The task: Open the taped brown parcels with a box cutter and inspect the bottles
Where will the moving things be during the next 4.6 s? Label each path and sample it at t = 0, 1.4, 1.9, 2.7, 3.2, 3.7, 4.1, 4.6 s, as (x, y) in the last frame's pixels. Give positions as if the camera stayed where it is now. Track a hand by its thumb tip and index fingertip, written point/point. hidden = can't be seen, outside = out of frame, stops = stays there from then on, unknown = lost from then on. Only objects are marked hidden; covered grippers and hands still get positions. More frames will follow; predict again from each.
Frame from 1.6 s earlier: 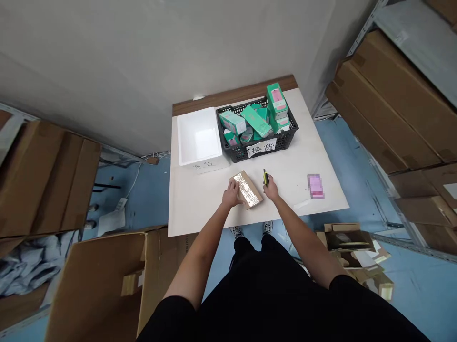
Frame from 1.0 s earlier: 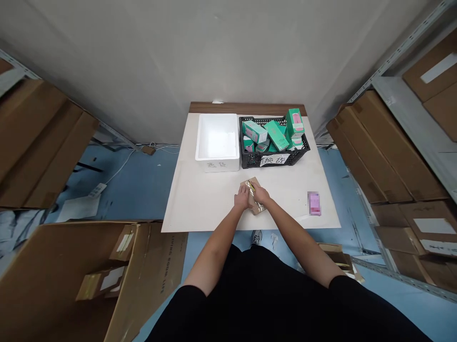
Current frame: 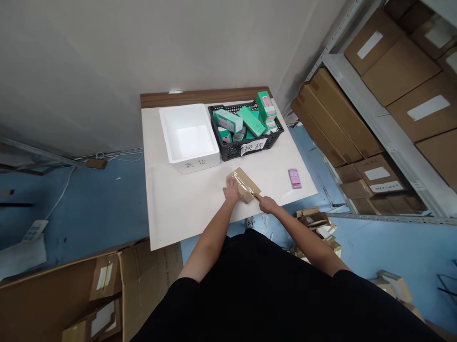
small taped brown parcel: (243, 185) (233, 187) (233, 188) (231, 186) (234, 186) (230, 189) stops
yellow and black box cutter: (256, 196) (256, 186) (256, 189) (249, 175) (253, 183) (247, 172) (254, 188) (258, 194)
left hand: (245, 197)/(236, 179) (241, 195)/(240, 184) (240, 195)/(239, 184) (228, 192)/(221, 186) (231, 200)/(239, 183) (242, 195)/(231, 186) stops
right hand: (261, 206)/(254, 194) (255, 184)/(254, 179) (255, 189)/(252, 184) (239, 180)/(250, 172) (245, 189)/(255, 178) (243, 176)/(248, 166) (254, 188)/(252, 182) (257, 195)/(253, 189)

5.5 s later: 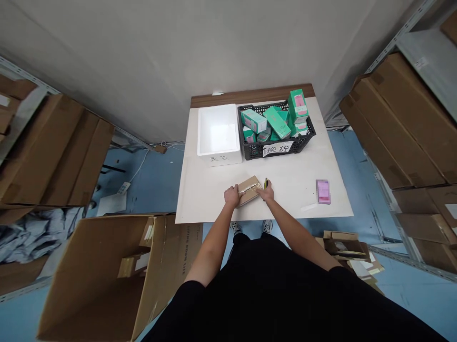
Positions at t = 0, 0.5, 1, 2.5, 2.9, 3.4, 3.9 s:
small taped brown parcel: (248, 190) (248, 192) (237, 193) (217, 189) (223, 190) stops
yellow and black box cutter: (266, 184) (266, 187) (251, 190) (233, 191) (220, 180) stops
left hand: (244, 191)/(237, 187) (243, 195)/(237, 187) (231, 197)/(228, 188) (221, 202)/(214, 178) (224, 203)/(218, 181) stops
right hand: (254, 189)/(267, 180) (257, 188)/(266, 185) (244, 186)/(248, 188) (228, 185)/(231, 185) (218, 184)/(217, 176) stops

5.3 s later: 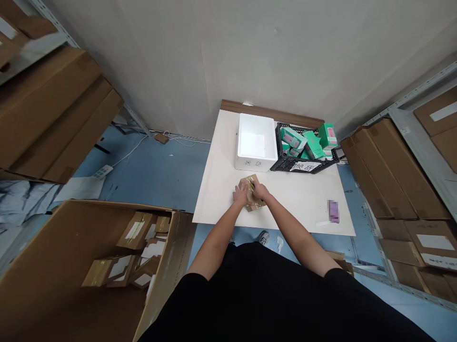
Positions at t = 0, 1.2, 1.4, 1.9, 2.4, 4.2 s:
small taped brown parcel: (251, 193) (254, 192) (255, 192) (259, 192) stops
yellow and black box cutter: (254, 187) (264, 210) (268, 218) (278, 200) (278, 194) (274, 198)
left hand: (254, 206)/(248, 183) (253, 206)/(248, 183) (254, 206)/(248, 184) (263, 203)/(251, 188) (263, 197)/(266, 188) (258, 188)/(253, 180)
right hand: (253, 193)/(252, 182) (264, 216)/(260, 206) (271, 226)/(265, 216) (269, 198)/(280, 195) (277, 192)/(281, 189) (267, 194)/(278, 192)

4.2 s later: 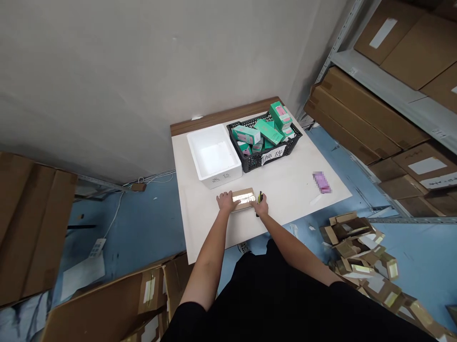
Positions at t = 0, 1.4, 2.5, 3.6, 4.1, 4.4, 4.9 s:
small taped brown parcel: (242, 199) (263, 188) (264, 186) (253, 198) stops
yellow and black box cutter: (260, 200) (292, 189) (294, 196) (297, 193) stops
left hand: (239, 200)/(232, 193) (272, 197)/(265, 184) (271, 193)/(264, 182) (255, 199)/(244, 199) (246, 196)/(245, 203) (243, 197)/(244, 206) (236, 200)/(239, 203)
right hand: (250, 201)/(261, 193) (290, 186)/(290, 181) (291, 194)/(289, 192) (259, 189)/(261, 185) (256, 188)/(258, 183) (251, 199)/(255, 183) (265, 197)/(263, 192)

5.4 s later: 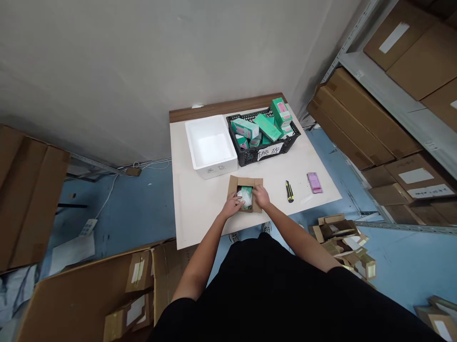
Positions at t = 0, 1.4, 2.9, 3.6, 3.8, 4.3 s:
small taped brown parcel: (245, 195) (227, 200) (219, 199) (213, 198) stops
green and pink product carton: (246, 195) (222, 199) (212, 191) (253, 188) (255, 187) (258, 187)
left hand: (244, 205)/(241, 209) (232, 219)/(231, 218) (219, 219)/(219, 219) (223, 211)/(220, 200) (245, 199)/(246, 183) (253, 193)/(252, 182)
right hand: (255, 195)/(251, 193) (226, 194)/(224, 187) (221, 187)/(221, 174) (252, 194)/(249, 177) (252, 195)/(248, 178) (257, 190)/(255, 183)

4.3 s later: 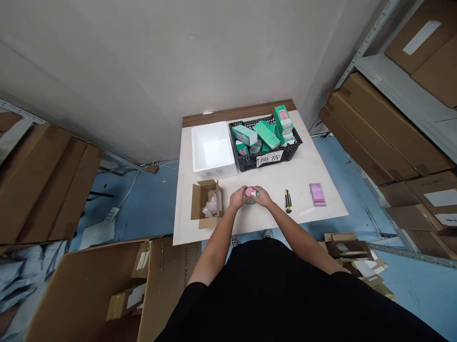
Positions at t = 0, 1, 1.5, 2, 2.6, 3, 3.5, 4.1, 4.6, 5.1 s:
pink bottle: hidden hidden hidden hidden hidden hidden hidden (252, 195) (254, 194) (260, 181)
left hand: (248, 199)/(248, 188) (248, 204)/(245, 197) (253, 199)/(249, 195) (245, 193)/(242, 189) (255, 196)/(255, 190) (255, 195)/(256, 189) (256, 194)/(256, 187) (256, 204)/(250, 186) stops
right hand: (252, 197)/(251, 189) (263, 192)/(265, 188) (270, 199)/(270, 194) unknown

